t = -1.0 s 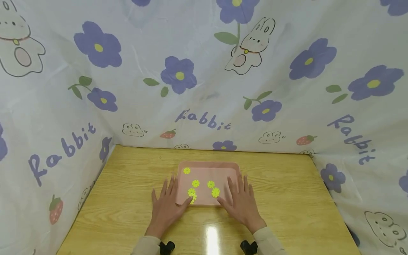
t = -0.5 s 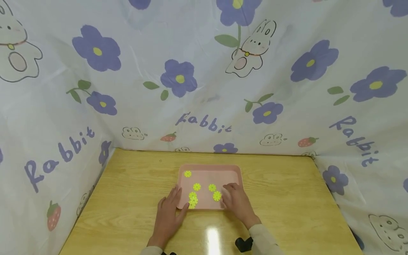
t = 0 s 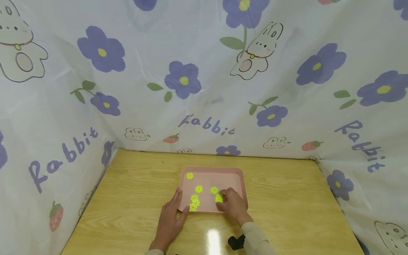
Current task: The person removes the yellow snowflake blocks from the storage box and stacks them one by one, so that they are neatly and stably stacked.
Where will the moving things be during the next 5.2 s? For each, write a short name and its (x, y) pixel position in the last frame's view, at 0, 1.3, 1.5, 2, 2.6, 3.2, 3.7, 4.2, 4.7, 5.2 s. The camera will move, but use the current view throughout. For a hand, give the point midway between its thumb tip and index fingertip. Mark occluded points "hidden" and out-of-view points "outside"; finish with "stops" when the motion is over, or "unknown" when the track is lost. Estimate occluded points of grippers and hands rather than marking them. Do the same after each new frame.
yellow snowflake block: (219, 198) (218, 198) (218, 197) (221, 197) (222, 198) (225, 197) (249, 183) (259, 191) stops
right hand: (212, 197) (211, 196) (212, 195) (214, 195) (217, 196) (219, 200) (241, 183) (252, 191) (252, 193) (232, 179)

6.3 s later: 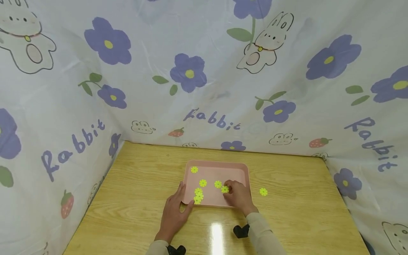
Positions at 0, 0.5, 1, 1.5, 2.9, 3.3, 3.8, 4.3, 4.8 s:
yellow snowflake block: (225, 189) (225, 191) (226, 188) (256, 177) (264, 190) stops
right hand: (218, 189) (217, 190) (219, 188) (248, 177) (256, 189) (255, 179) (222, 175) (211, 183) (213, 186)

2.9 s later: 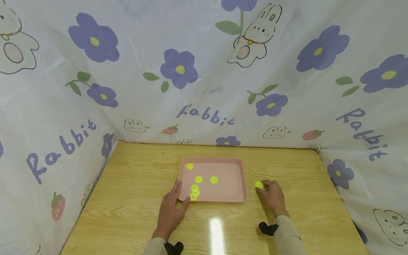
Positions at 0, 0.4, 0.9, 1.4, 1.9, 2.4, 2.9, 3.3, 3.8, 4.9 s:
yellow snowflake block: (214, 180) (214, 180) (214, 180) (214, 180) (215, 183) (219, 185) (231, 180) (250, 177) (263, 182) (259, 184)
right hand: (252, 184) (250, 174) (217, 172) (206, 179) (208, 183) (212, 185) (224, 180) (242, 177) (254, 182) (253, 182)

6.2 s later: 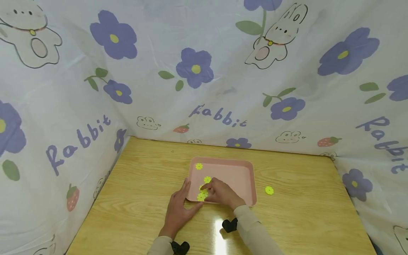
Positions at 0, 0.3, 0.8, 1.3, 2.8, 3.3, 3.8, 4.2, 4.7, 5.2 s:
yellow snowflake block: (201, 197) (201, 197) (202, 196) (205, 195) (213, 187) (232, 185) (256, 179) (272, 184) (270, 189) (270, 190)
right hand: (198, 193) (195, 195) (197, 195) (198, 195) (206, 187) (225, 185) (248, 178) (263, 182) (263, 187) (262, 188)

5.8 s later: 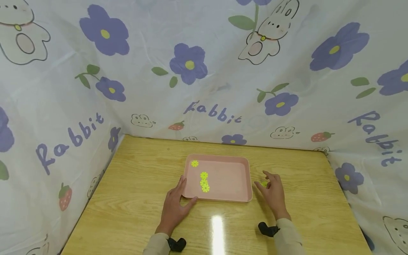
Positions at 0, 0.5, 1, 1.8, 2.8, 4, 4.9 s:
yellow snowflake block: (205, 188) (205, 188) (205, 188) (209, 188) (216, 185) (262, 179) (266, 185)
right hand: (251, 176) (209, 180) (198, 187) (201, 187) (208, 185) (253, 177) (258, 183)

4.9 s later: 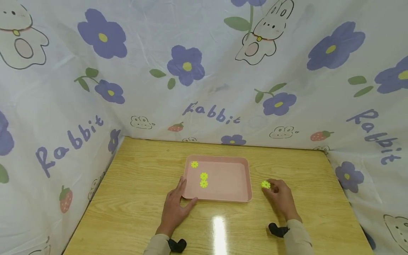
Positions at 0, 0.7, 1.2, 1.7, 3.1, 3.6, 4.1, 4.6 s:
right hand: (258, 183) (257, 184) (258, 184) (259, 179) (196, 184) stops

